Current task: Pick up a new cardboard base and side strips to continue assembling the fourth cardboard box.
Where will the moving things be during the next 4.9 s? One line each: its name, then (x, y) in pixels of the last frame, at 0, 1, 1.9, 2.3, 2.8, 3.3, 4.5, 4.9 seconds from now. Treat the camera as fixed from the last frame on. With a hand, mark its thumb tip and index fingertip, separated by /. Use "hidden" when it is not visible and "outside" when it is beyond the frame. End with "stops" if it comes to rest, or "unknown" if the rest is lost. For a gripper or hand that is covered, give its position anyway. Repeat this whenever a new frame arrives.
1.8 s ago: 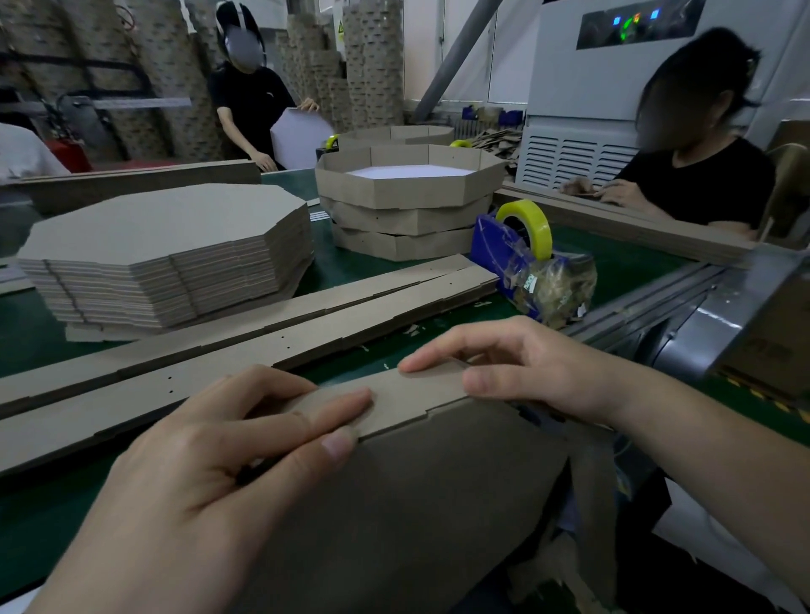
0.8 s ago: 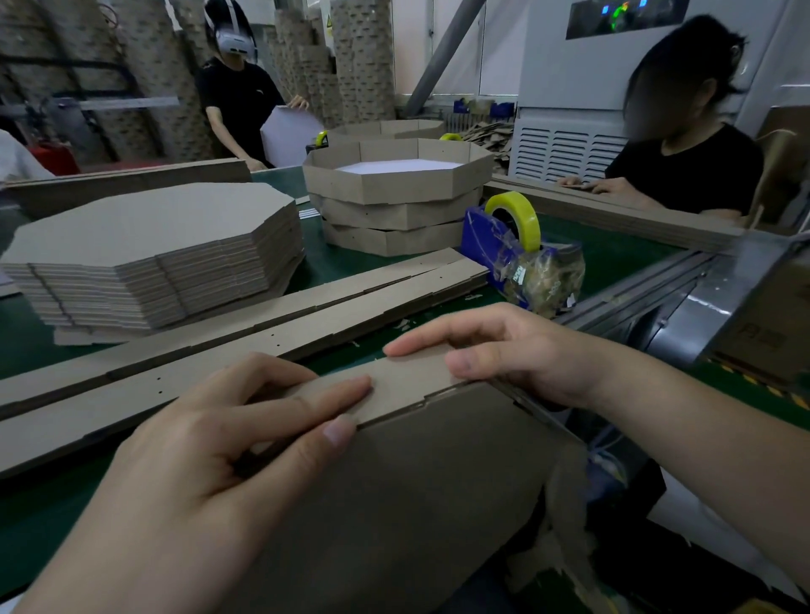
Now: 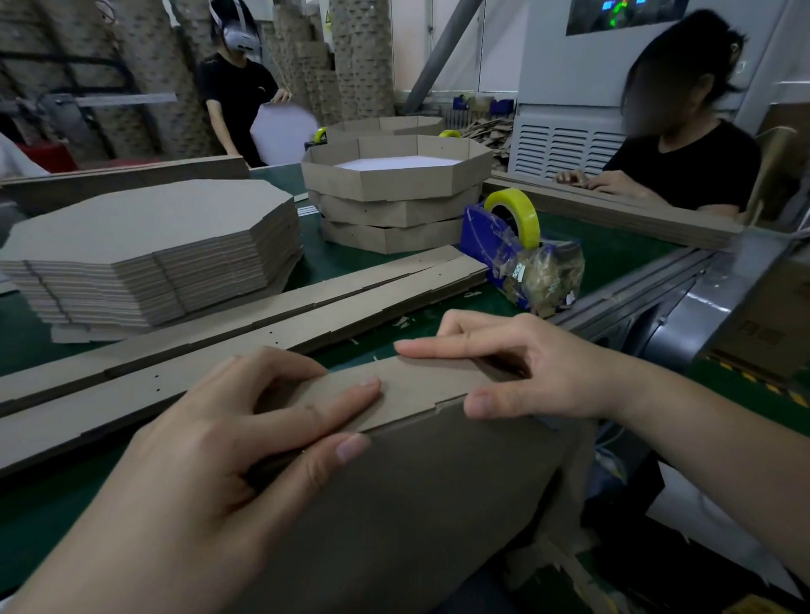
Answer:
polygonal cardboard box with side strip: (395, 481) (406, 475) (427, 447) (423, 444) (408, 456) (394, 466) (402, 471) (413, 483)
piece of clear tape: hidden hidden hidden (572, 264) (513, 280) (414, 392) (422, 424) hidden
left hand: (358, 439)/(393, 381) (379, 429)/(414, 369) (396, 398)/(421, 355) (393, 395)/(419, 354) (397, 404)/(402, 387) (385, 415)/(383, 394) (443, 395)/(412, 417) (417, 467)/(414, 391)
right hand: (455, 395)/(394, 344) (456, 405)/(406, 334) (552, 238)/(550, 243) (586, 261)/(600, 267) (522, 296)/(517, 297) (381, 414)/(395, 430) (409, 457)/(398, 495) (447, 377)/(421, 338)

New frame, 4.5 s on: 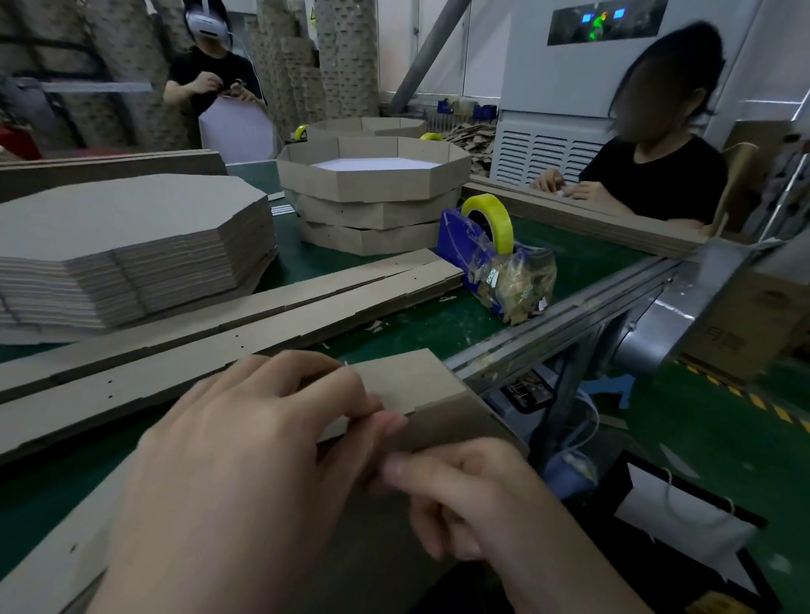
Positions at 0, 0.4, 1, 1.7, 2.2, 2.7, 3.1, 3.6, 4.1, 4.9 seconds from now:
polygonal cardboard box with side strip: (354, 487) (369, 498) (361, 510) (353, 494) (362, 484) (339, 490) (326, 496) (322, 503) (330, 503) (331, 495)
piece of clear tape: hidden hidden hidden hidden (549, 277) (564, 290) (349, 379) (342, 398) (345, 399) hidden
left hand: (398, 408)/(368, 430) (375, 481)/(374, 402) (374, 477)/(372, 397) (400, 444)/(386, 387) (401, 438)/(387, 373) (379, 447)/(347, 357) (381, 469)/(320, 338) (364, 455)/(338, 444) (361, 448)/(330, 456) (369, 450)/(375, 396)
right hand: (364, 471)/(354, 510) (407, 387)/(383, 346) (468, 442)/(444, 383) (525, 245)/(523, 254) (561, 265)/(577, 272) (576, 277)/(575, 294) (351, 359)/(371, 384) (352, 405)/(388, 418) (368, 405)/(444, 403) (448, 228)/(442, 239)

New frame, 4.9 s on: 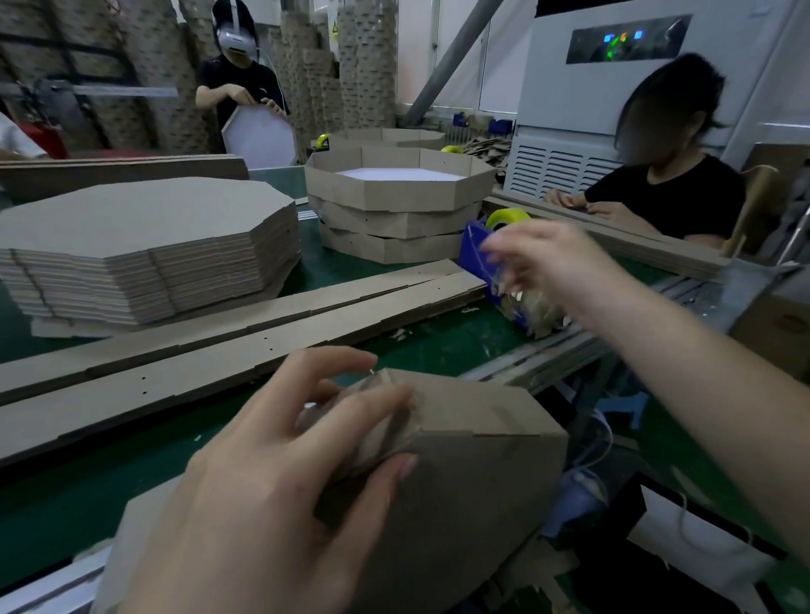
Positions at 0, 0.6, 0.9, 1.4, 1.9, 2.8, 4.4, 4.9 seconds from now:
polygonal cardboard box with side strip: (386, 500) (386, 491) (385, 490) (377, 489) (372, 494) (371, 500) (366, 519) (391, 497)
piece of clear tape: hidden hidden (565, 243) (597, 311) (377, 325) (391, 378) hidden hidden
left hand: (424, 457)/(427, 404) (421, 451)/(432, 394) (417, 448)/(428, 391) (378, 419)/(356, 402) (436, 461)/(338, 349) (424, 458)/(388, 394) (398, 471)/(371, 387) unknown
right hand: (483, 241)/(476, 251) (550, 264)/(553, 268) (579, 245)/(589, 247) (609, 307)/(611, 322) (390, 317)/(411, 335) (383, 363)/(427, 382) (473, 494)/(431, 412) (529, 336)/(474, 366)

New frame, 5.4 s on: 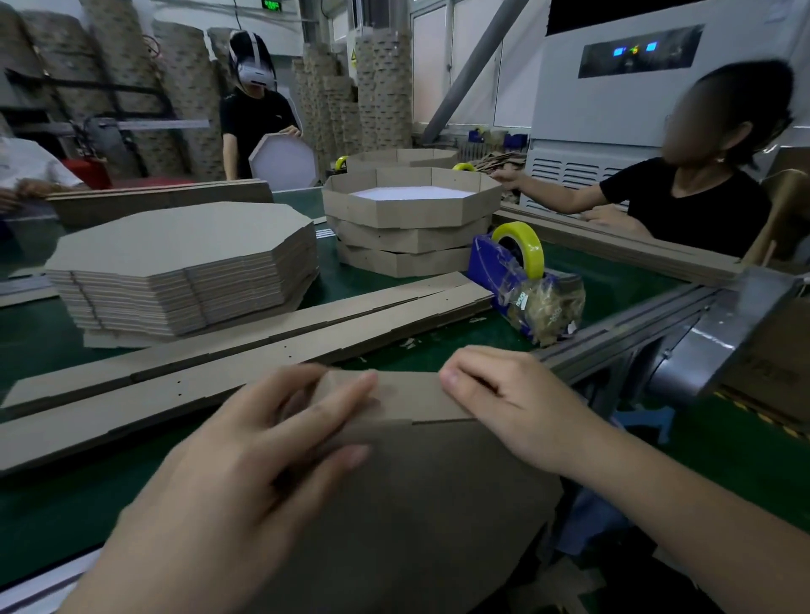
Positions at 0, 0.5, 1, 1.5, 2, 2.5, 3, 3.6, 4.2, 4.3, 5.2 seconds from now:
polygonal cardboard box with side strip: (386, 500) (378, 475) (382, 467) (378, 469) (384, 477) (383, 481) (380, 483) (385, 482) (367, 473) (364, 473) (362, 483)
piece of clear tape: hidden hidden (554, 257) (595, 319) (425, 392) (422, 398) (416, 410) (429, 416) (450, 326) (434, 341) (399, 411)
left hand: (371, 446)/(391, 382) (417, 401)/(424, 404) (431, 409)/(420, 416) (423, 400)/(410, 412) (408, 439)/(407, 411) (404, 436)/(409, 403) (404, 435)/(411, 370) (406, 441)/(420, 396) (391, 423)/(397, 374) (391, 429)/(392, 368) (384, 431)/(408, 396)
right hand: (444, 367)/(452, 402) (566, 243)/(556, 249) (560, 260)/(557, 263) (608, 316)/(619, 341) (419, 427)/(413, 434) (430, 414)/(410, 439) (428, 425)/(411, 461) (439, 454)/(445, 478) (467, 344)/(436, 363) (415, 381)/(414, 397) (408, 452)/(400, 480)

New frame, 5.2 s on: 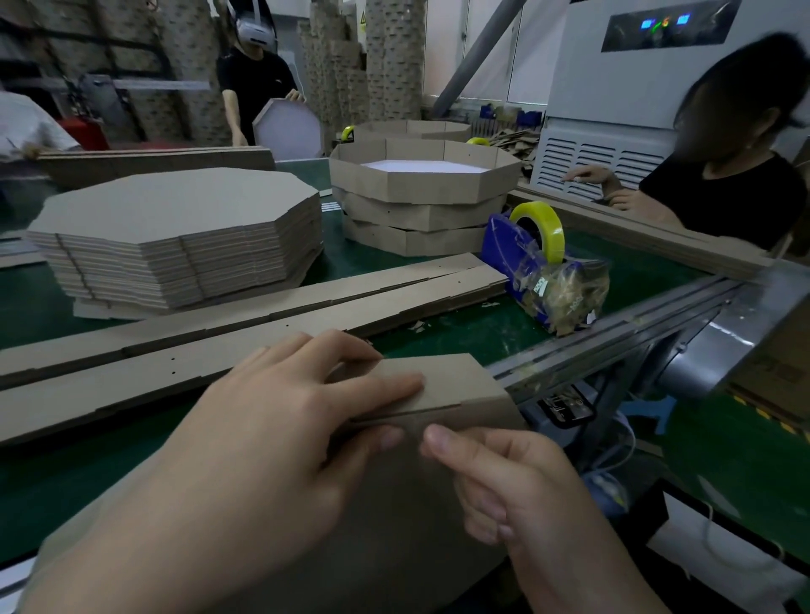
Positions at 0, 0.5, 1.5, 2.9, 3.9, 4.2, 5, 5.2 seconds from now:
polygonal cardboard box with side strip: (373, 487) (373, 497) (416, 504) (411, 480) (403, 497) (406, 499) (394, 500) (388, 503)
piece of clear tape: (418, 408) (426, 427) hidden hidden hidden hidden hidden hidden
piece of clear tape: hidden hidden hidden (595, 283) (462, 407) (462, 418) hidden hidden
left hand: (401, 431)/(425, 389) (447, 400)/(391, 430) (478, 472)/(478, 397) (466, 423)/(458, 398) (440, 457)/(444, 413) (435, 457)/(460, 414) (455, 436)/(419, 438) (438, 478)/(427, 423)
right hand: (429, 457)/(415, 484) (410, 452)/(415, 508) (511, 379)/(498, 382) (615, 272)/(632, 281) (478, 439)/(443, 454) (471, 451)/(439, 483) (585, 389)/(554, 409) (529, 387)/(487, 386)

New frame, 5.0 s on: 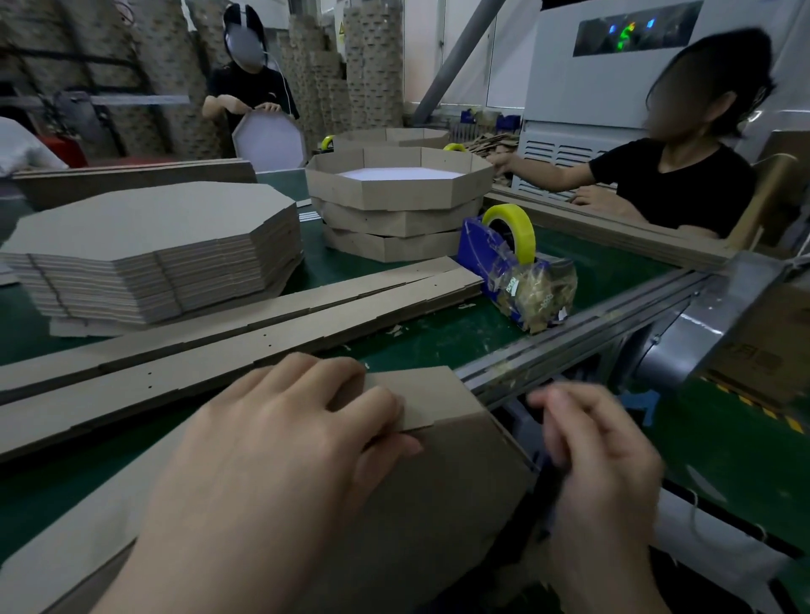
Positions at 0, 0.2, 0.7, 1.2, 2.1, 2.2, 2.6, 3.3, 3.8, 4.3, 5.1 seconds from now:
polygonal cardboard box with side strip: (354, 496) (355, 502) (374, 486) (362, 491) (364, 474) (364, 474) (363, 471) (364, 471) (362, 477) (358, 481) (356, 485)
piece of clear tape: hidden hidden hidden hidden hidden hidden (570, 297) (440, 379) (422, 395) (414, 407) hidden
left hand: (410, 432)/(381, 436) (396, 474)/(391, 422) (417, 451)/(418, 346) (422, 437)/(437, 418) (416, 423)/(431, 409) (417, 421)/(432, 407) (412, 420)/(430, 402) (397, 410)/(391, 402) (393, 423)/(404, 391) (415, 403)/(434, 363) (395, 469)/(364, 410)
right hand: (538, 382)/(511, 402) (490, 383)/(454, 384) (525, 367)/(493, 361) (472, 361)/(436, 365) (547, 253)/(545, 268) (546, 254)/(542, 260) (589, 288)/(592, 295) (425, 419)/(426, 415) (429, 419)/(406, 451) (420, 450)/(396, 461) (431, 364)/(422, 379)

